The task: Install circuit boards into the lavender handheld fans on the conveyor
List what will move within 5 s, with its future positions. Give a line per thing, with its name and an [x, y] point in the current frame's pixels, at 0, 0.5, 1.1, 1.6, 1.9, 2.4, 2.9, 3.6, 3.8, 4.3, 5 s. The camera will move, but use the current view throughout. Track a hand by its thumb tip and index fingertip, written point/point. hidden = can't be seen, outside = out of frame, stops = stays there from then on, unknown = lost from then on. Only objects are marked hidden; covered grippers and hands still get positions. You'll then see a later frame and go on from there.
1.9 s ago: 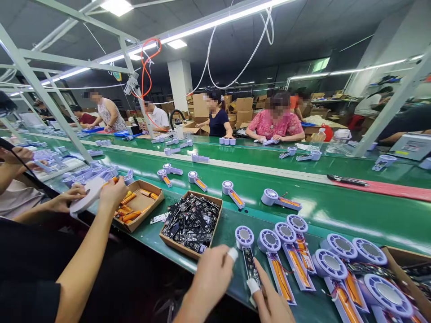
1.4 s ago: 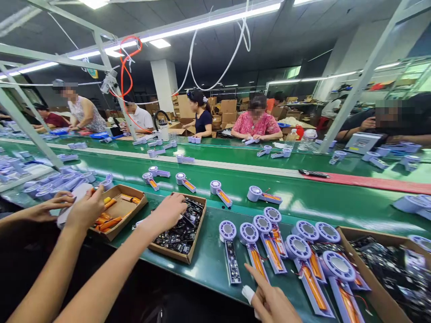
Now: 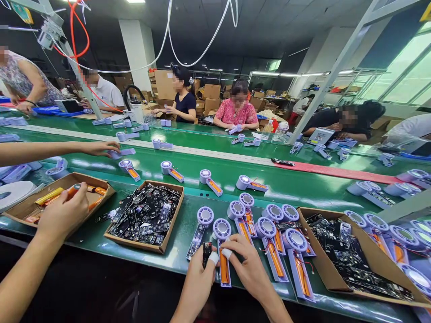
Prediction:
left hand: [219, 251]/[219, 252] [220, 246]/[219, 253] [213, 252]/[216, 267] [208, 258]/[215, 267] [208, 258]/[210, 272] [207, 257]/[213, 267] [206, 259]/[210, 247] [208, 260]/[214, 255] [207, 259]/[211, 256] [208, 262]/[211, 254] [209, 255]/[212, 253]
right hand: [226, 248]/[219, 249] [224, 251]/[217, 253] [224, 253]/[217, 254] [221, 252]/[216, 257] [222, 251]/[212, 247] [224, 254]/[217, 247] [224, 247]/[220, 246] [220, 251]/[218, 258] [217, 251]/[212, 255] [221, 249]/[217, 256] [217, 250]/[210, 254]

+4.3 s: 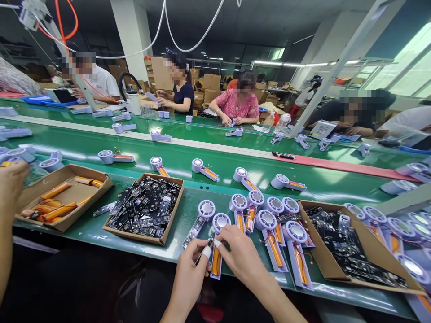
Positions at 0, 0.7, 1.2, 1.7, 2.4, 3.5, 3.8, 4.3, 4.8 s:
black circuit board: [205, 250] [202, 247] [201, 249] [206, 247] [207, 250] [213, 246] [233, 269] [234, 246] [235, 268]
left hand: [208, 254]/[210, 246] [209, 247]/[212, 245] [201, 251]/[207, 234] [199, 258]/[217, 244] [207, 252]/[213, 246] [213, 252]/[222, 241] [216, 250]/[217, 241] [225, 243]/[224, 232] [218, 245]/[218, 234]
right hand: [221, 241]/[217, 247] [217, 242]/[210, 246] [234, 254]/[216, 245] [222, 238]/[219, 234] [221, 242]/[216, 245] [223, 240]/[215, 243] [229, 243]/[227, 243] [233, 250]/[231, 235] [231, 275]/[228, 268]

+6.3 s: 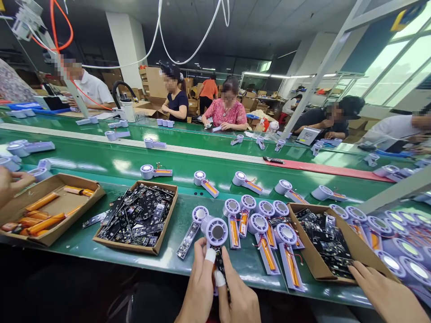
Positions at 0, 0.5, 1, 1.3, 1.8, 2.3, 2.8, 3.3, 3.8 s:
lavender handheld fan: [215, 249] [212, 248] [215, 245] [218, 244] [216, 233] [214, 232] stops
black circuit board: [222, 269] [217, 271] [218, 265] [220, 261] [218, 240] [215, 238] [215, 243] stops
left hand: [208, 247]/[212, 239] [210, 246]/[208, 235] [213, 246]/[213, 238] [217, 245]/[217, 238] [184, 252]/[187, 238] [187, 259]/[188, 242] [187, 255]/[189, 236] [186, 251]/[189, 236] [186, 250]/[187, 235]
right hand: [222, 276]/[224, 249] [219, 288]/[220, 245] [216, 280]/[220, 245] [224, 275]/[223, 248] [225, 254]/[222, 233] [220, 259]/[215, 242] [216, 258]/[215, 236] [216, 256]/[213, 235] [216, 256]/[212, 234]

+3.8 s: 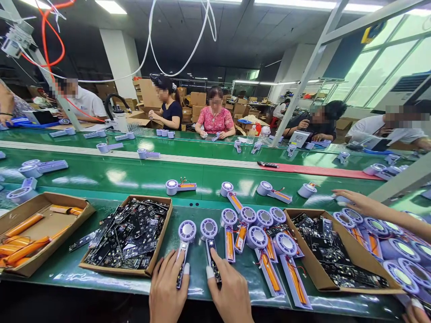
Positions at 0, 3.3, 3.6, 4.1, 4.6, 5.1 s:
lavender handheld fan: [184, 247] [238, 187] stops
lavender handheld fan: [211, 246] [248, 187] stops
black circuit board: [213, 261] [251, 192] stops
lavender handheld fan: [180, 187] [183, 238] [196, 251] stops
lavender handheld fan: [231, 195] [206, 233] [216, 243] stops
left hand: [183, 269]/[184, 252] [177, 220]/[188, 219] [187, 244]/[206, 232] [152, 226]/[152, 228] [142, 220]/[147, 211] [186, 257]/[188, 252]
right hand: [215, 273]/[210, 248] [209, 249]/[203, 245] [204, 259]/[206, 244] [211, 267]/[207, 253] [210, 257]/[203, 248] [214, 246]/[206, 239]

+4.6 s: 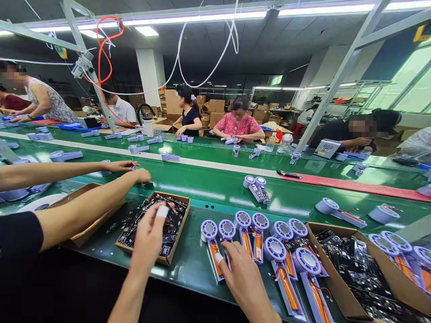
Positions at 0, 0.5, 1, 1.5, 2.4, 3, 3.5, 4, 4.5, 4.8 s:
lavender handheld fan: [213, 246] [213, 246] [212, 254] [211, 260] [212, 261] stops
black circuit board: hidden [195, 247] [194, 254] [195, 256] [197, 262] [200, 259] [202, 259] [198, 263] [198, 269] [196, 271]
left hand: [168, 211]/[170, 205] [202, 252]/[204, 248] [202, 256]/[205, 254] [207, 253]/[208, 261] [201, 261]/[204, 273] [200, 263]/[202, 277] [202, 262]/[202, 277] [196, 267]/[200, 256] [200, 271]/[202, 257] [201, 270]/[206, 260]
right hand: [225, 256]/[218, 246] [229, 246]/[222, 239] [217, 254]/[208, 250] [212, 261]/[203, 249] [213, 260]/[207, 263] [211, 258]/[205, 258] [211, 257]/[204, 258] [210, 266]/[203, 269] [215, 265]/[205, 262] [217, 263]/[207, 263]

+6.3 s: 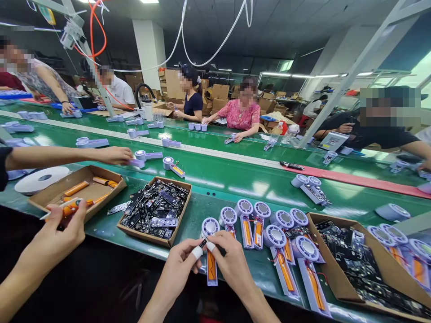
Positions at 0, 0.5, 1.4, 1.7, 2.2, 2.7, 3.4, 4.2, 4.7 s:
lavender handheld fan: [211, 248] [209, 247] [208, 249] [208, 250] [209, 251] [209, 250] [209, 251] [207, 254] [207, 257]
black circuit board: [198, 248] [199, 246] [197, 245] [199, 246] [200, 248] [196, 254] [197, 250] [215, 275] [233, 278]
left hand: [206, 248]/[208, 243] [203, 248]/[206, 242] [190, 262]/[206, 246] [192, 266]/[208, 248] [202, 253]/[209, 251] [198, 255]/[203, 243] [201, 253]/[208, 248] [201, 258]/[209, 258] [212, 253]/[216, 249]
right hand: [211, 243]/[204, 239] [211, 247]/[202, 242] [210, 249]/[207, 250] [212, 246]/[206, 249] [212, 254]/[202, 252] [212, 247]/[204, 247] [209, 246]/[200, 248] [207, 246]/[206, 254] [218, 246]/[215, 253]

